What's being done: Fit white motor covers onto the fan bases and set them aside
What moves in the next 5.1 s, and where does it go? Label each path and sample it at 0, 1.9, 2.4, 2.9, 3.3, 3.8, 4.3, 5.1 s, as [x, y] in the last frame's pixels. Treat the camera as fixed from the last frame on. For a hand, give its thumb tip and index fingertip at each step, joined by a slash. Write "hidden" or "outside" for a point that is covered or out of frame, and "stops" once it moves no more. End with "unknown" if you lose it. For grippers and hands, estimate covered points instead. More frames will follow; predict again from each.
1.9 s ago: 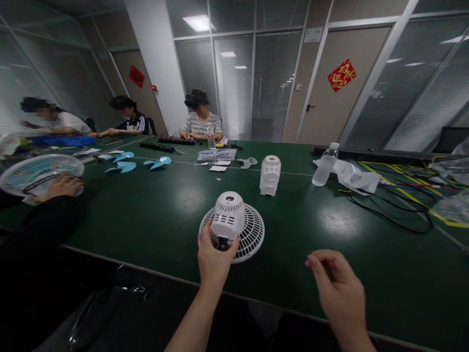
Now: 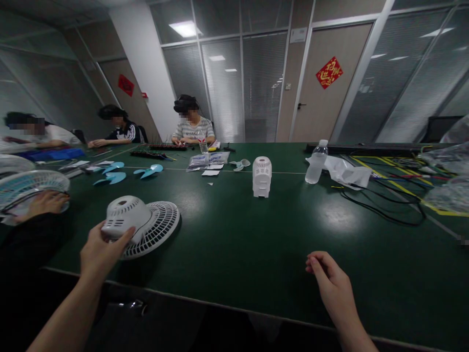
white fan grille base with black motor: [149, 229] [149, 229] [146, 228] [147, 227] [147, 226] [177, 234] [255, 246] [265, 247]
white vented motor cover: [126, 217] [186, 185] stops
left hand: [132, 226]/[108, 222] [122, 206]/[110, 200] [133, 239]/[124, 228] unknown
right hand: [310, 256]/[307, 259] [309, 256]/[306, 260] [309, 258]/[307, 261] [309, 258]/[307, 261] [309, 258]/[306, 261] [306, 258]/[304, 261] [295, 258]/[292, 241] [289, 259]/[297, 240]

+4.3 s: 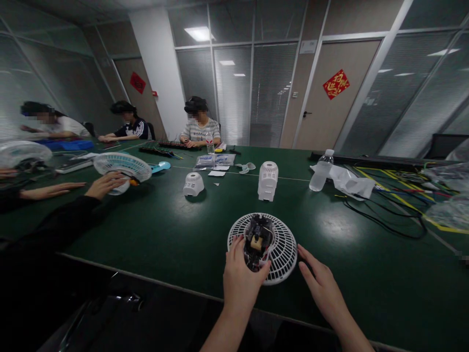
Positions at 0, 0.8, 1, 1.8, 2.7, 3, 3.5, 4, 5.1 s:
white fan grille base with black motor: [262, 246] [274, 247] stops
white vented motor cover: [269, 174] [269, 174] [269, 174] [270, 172] [269, 172] [270, 168] [262, 169] [269, 231] [274, 232]
left hand: [263, 260]/[247, 236] [246, 217]/[244, 209] [260, 189]/[254, 179] [275, 181]/[263, 174] [275, 185]/[261, 177] [273, 181]/[261, 172] [269, 188]/[252, 177] [276, 254]/[255, 233] [269, 260]/[266, 207]

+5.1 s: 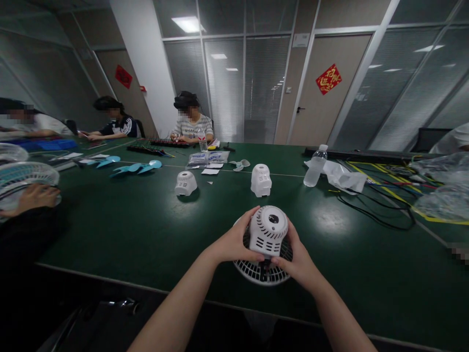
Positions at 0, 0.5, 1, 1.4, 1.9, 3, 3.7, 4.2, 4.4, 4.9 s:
left hand: [264, 260]/[260, 206] [262, 261]/[257, 211] [259, 268]/[256, 212] [259, 262]/[256, 213] [259, 263]/[257, 212] [259, 267]/[257, 211] [259, 267]/[257, 212] [259, 267]/[256, 212] [260, 268]/[256, 212] [259, 265]/[256, 218]
right hand: [270, 255]/[283, 214] [270, 252]/[279, 216] [273, 255]/[279, 221] stops

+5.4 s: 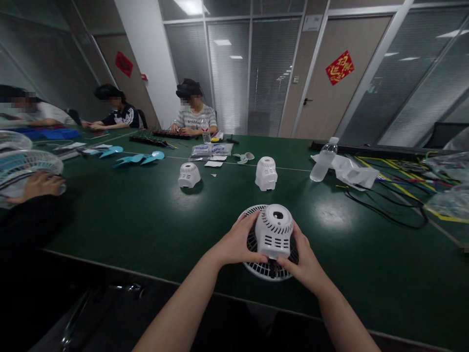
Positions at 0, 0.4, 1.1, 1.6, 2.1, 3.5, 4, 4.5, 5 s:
white fan grille base with black motor: [269, 258] [269, 258] [269, 258] [272, 246] [271, 246] [208, 233] [152, 218] [154, 221] [149, 221]
white vented motor cover: [274, 230] [274, 231] [273, 230] [272, 230] [271, 229] [183, 215] [122, 205] [127, 210] [125, 209]
left hand: [266, 261]/[261, 210] [248, 248]/[245, 226] [279, 266]/[256, 233] [278, 258]/[253, 232] [276, 254]/[251, 229] [194, 234]/[164, 223] [140, 223]/[100, 221] [144, 226]/[106, 221] [135, 221]/[103, 215]
right hand: [276, 256]/[288, 218] [303, 241]/[303, 220] [313, 243]/[309, 244] [307, 244]/[303, 239] stops

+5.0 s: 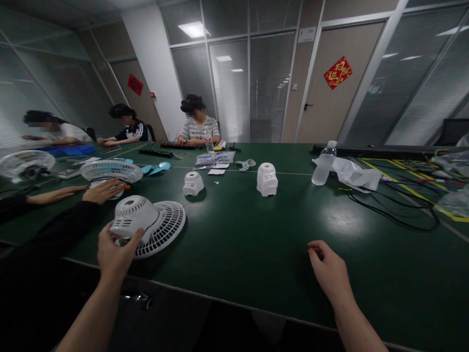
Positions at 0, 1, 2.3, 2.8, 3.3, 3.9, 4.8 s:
white vented motor cover: [133, 217] [180, 164] [192, 178] stops
left hand: [142, 229]/[114, 223] [186, 177]/[168, 170] [198, 188]/[181, 177] [183, 188]/[183, 180] [116, 231]/[115, 223] [147, 241]/[131, 230] [153, 237]/[133, 230]

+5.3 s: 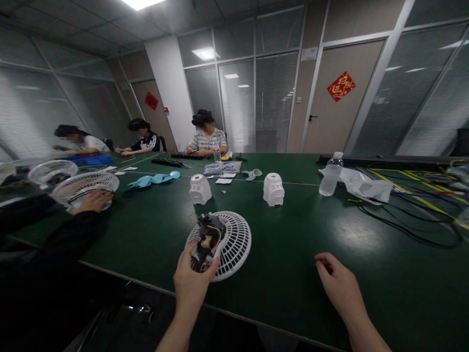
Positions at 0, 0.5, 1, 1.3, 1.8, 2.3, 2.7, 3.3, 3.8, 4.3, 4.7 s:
white fan grille base with black motor: [218, 244] [276, 258] [282, 260] stops
white vented motor cover: [273, 188] [273, 188] [273, 188] [273, 188] [273, 188] [273, 188] [275, 182] [274, 180] [270, 186] [285, 240] [281, 242]
left hand: [213, 256]/[198, 239] [280, 275]/[259, 245] [280, 297]/[270, 257] [269, 292]/[268, 260] [261, 214]/[261, 206] [289, 194]/[267, 180] [282, 194]/[264, 184] [279, 191]/[267, 183] [272, 206]/[255, 188] [290, 267]/[266, 242] [291, 266]/[268, 245]
right hand: [318, 260]/[314, 259] [312, 257]/[307, 245] [312, 254]/[312, 244] stops

